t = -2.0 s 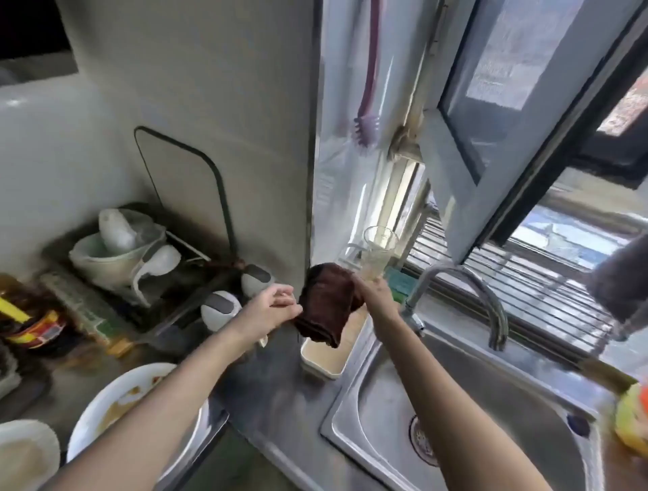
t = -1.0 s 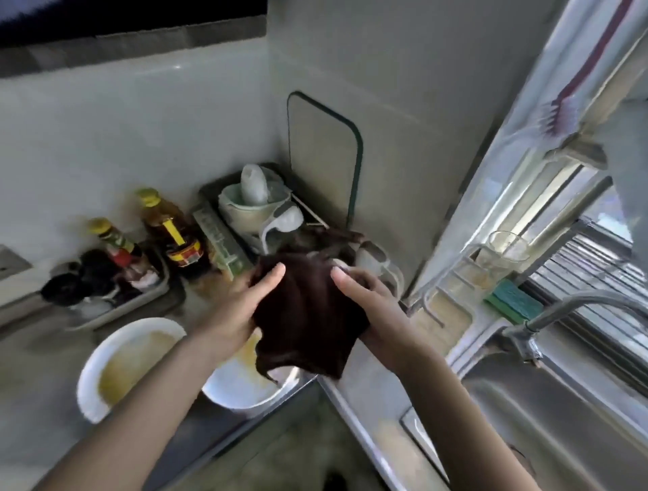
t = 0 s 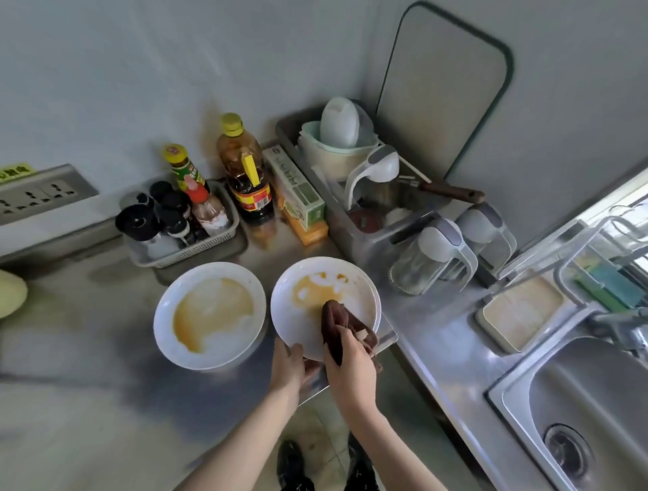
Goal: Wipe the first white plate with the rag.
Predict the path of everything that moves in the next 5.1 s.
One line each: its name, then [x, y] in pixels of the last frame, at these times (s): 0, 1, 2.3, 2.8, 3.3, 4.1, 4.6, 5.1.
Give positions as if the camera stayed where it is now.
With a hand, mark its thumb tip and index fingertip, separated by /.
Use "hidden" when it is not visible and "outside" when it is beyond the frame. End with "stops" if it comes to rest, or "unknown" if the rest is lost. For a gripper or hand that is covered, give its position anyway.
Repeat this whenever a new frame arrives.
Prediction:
dark brown rag: [342, 326] [263, 304] [293, 272] [283, 305] [295, 284] [278, 298] [289, 289] [293, 288]
white plate: [324, 306] [274, 264] [243, 218] [271, 247] [259, 249] [256, 234] [261, 212] [283, 224]
left hand: [300, 349]/[297, 330] [207, 286]/[228, 287] [202, 260]/[125, 205] [220, 261]/[171, 205] [214, 256]/[138, 209] [197, 259]/[156, 188] [200, 256]/[150, 209] [197, 231]/[185, 195]
right hand: [327, 343]/[332, 336] [234, 358]/[225, 300] [278, 300]/[262, 299] [261, 340]/[230, 327] [290, 304]/[270, 298] [272, 324]/[232, 315] [263, 316]/[236, 310] [231, 336]/[206, 275]

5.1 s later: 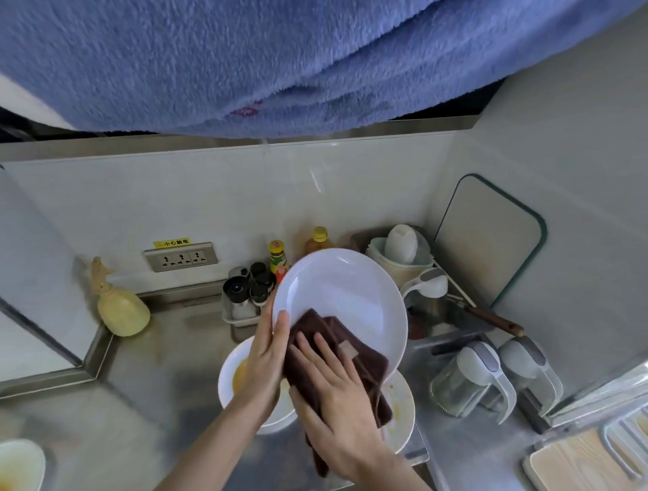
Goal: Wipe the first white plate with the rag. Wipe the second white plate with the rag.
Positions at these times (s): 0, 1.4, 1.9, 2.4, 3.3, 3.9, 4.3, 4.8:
dark brown rag: [336, 362] [308, 387] [328, 397] [305, 397] [205, 372] [222, 412] [314, 444] [377, 443]
white plate: [339, 316] [322, 355] [302, 363] [261, 380] [142, 391] [158, 383] stops
white plate: [390, 413] [390, 413] [390, 413] [390, 413] [390, 413] [390, 413] [390, 413] [364, 406]
left hand: [286, 308]/[284, 283] [264, 340]/[269, 318] [241, 331]/[255, 312] [190, 377]/[195, 351] [82, 381]/[94, 365] [124, 386]/[104, 385] [213, 380]/[205, 364] [332, 427]/[323, 430]
right hand: [289, 383]/[283, 338] [280, 388]/[282, 364] [309, 416]/[315, 395] [288, 398]/[295, 363] [199, 363]/[218, 341] [217, 404]/[231, 377] [309, 433]/[322, 406] [359, 438]/[384, 415]

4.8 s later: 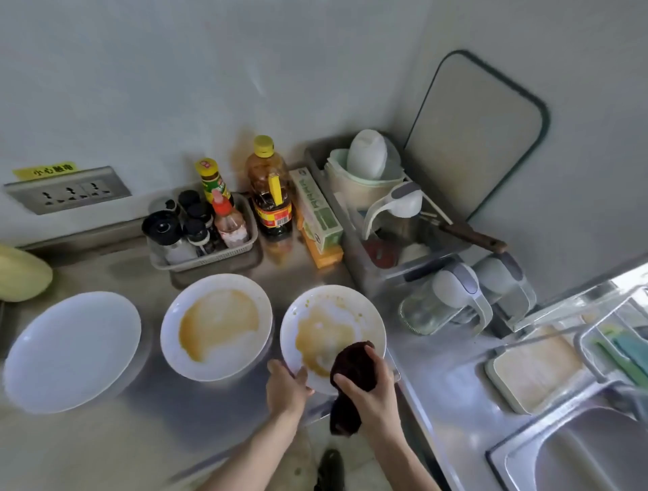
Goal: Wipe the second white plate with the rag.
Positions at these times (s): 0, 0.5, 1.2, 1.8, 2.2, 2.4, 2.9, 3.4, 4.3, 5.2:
dark brown rag: [351, 380] [333, 358] [276, 345] [259, 330] [239, 332] [221, 313] [308, 250] [224, 257] [313, 261] [259, 217]
white plate: [333, 337] [344, 337] [314, 319] [283, 301] [289, 310] [286, 306] [273, 289] [277, 280] [266, 276] [267, 293]
left hand: [301, 367]/[292, 371] [291, 340]/[297, 338] [244, 313]/[252, 316] [211, 284]/[214, 291] [222, 276]/[229, 277] [220, 274]/[226, 255] [198, 264]/[208, 255] [202, 253]/[209, 229] [189, 259]/[191, 253] [195, 215]/[210, 238]
right hand: [331, 380]/[356, 349] [331, 354]/[327, 336] [258, 378]/[257, 347] [252, 359]/[251, 342] [232, 359]/[231, 329] [210, 325]/[208, 292] [299, 249]/[308, 235] [203, 270]/[211, 236] [311, 255]/[333, 223] [245, 227]/[255, 197]

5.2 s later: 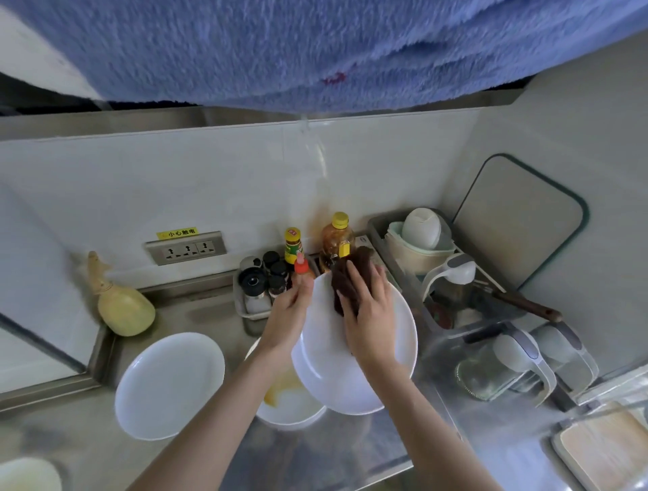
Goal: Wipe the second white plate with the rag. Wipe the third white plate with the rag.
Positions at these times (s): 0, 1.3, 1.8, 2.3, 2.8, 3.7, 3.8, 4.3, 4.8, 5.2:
dark brown rag: [353, 278] [377, 285] [406, 309] [401, 310] [379, 332] [221, 421] [227, 416] [236, 411] [238, 424] [303, 437]
white plate: [352, 342] [338, 308] [351, 324] [344, 320] [320, 336] [154, 398] [150, 399] [170, 378] stops
left hand: [311, 275]/[322, 293] [275, 265]/[292, 294] [293, 250]/[313, 258] [310, 258]/[310, 279] [277, 273]/[293, 291] [95, 398]/[113, 408] [93, 401]/[111, 407] [111, 388]/[127, 392] [131, 388]/[117, 398] [248, 387]/[242, 382]
right hand: [344, 286]/[349, 263] [373, 266]/[392, 267] [405, 283]/[407, 283] [397, 285]/[403, 277] [374, 312]/[375, 301] [224, 384]/[221, 381] [224, 389]/[229, 375] [237, 385]/[241, 370] [239, 395]/[247, 380] [321, 402]/[308, 392]

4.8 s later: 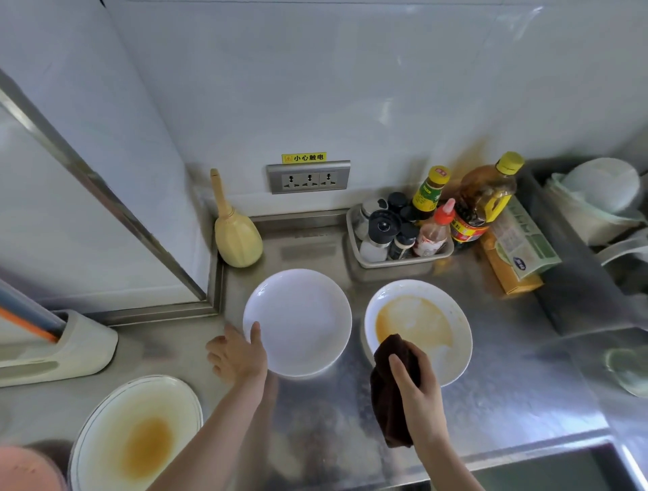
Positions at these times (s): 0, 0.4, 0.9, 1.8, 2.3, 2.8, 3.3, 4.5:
dark brown rag: [392, 388] [466, 415] [480, 398] [494, 334] [516, 339] [534, 348] [550, 329] [526, 337]
white plate: [418, 332] [418, 332] [421, 325] [486, 316] [497, 309] [518, 303] [538, 283] [500, 299]
left hand: [252, 324]/[236, 331] [385, 345]/[372, 337] [391, 356]/[376, 339] [406, 294]/[428, 295] [426, 263]/[433, 253] [452, 243]/[475, 230] [475, 265]/[463, 262] [431, 245]/[458, 258]
right hand: [391, 357]/[396, 342] [486, 381]/[470, 367] [491, 375]/[486, 351] [506, 364]/[484, 341] [500, 376]/[481, 351] [523, 376]/[490, 359] [540, 351]/[493, 331] [505, 363]/[486, 354]

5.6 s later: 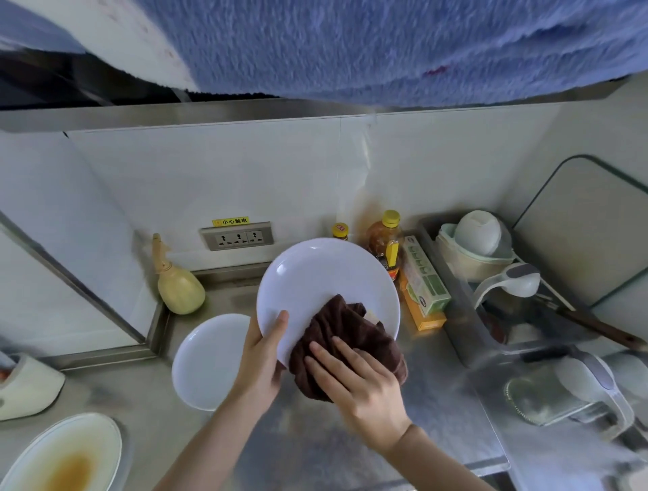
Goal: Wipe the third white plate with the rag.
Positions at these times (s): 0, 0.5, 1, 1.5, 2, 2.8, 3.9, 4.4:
dark brown rag: [344, 346] [349, 356] [370, 342] [352, 353] [365, 309] [314, 353] [262, 365] [282, 381]
white plate: [328, 307] [336, 311] [325, 313] [345, 316] [319, 331] [268, 324] [210, 384] [201, 353]
left hand: [290, 310]/[286, 294] [285, 317]/[268, 276] [285, 298]/[273, 260] [288, 305]/[294, 277] [265, 312]/[262, 284] [253, 342]/[217, 322] [161, 360]/[173, 371] [161, 365]/[162, 364]
right hand: [329, 362]/[309, 356] [332, 371]/[310, 365] [375, 356]/[350, 353] [302, 369]/[299, 325] [327, 307]/[334, 274] [315, 355]/[306, 329] [269, 372]/[248, 351] [286, 373]/[280, 356]

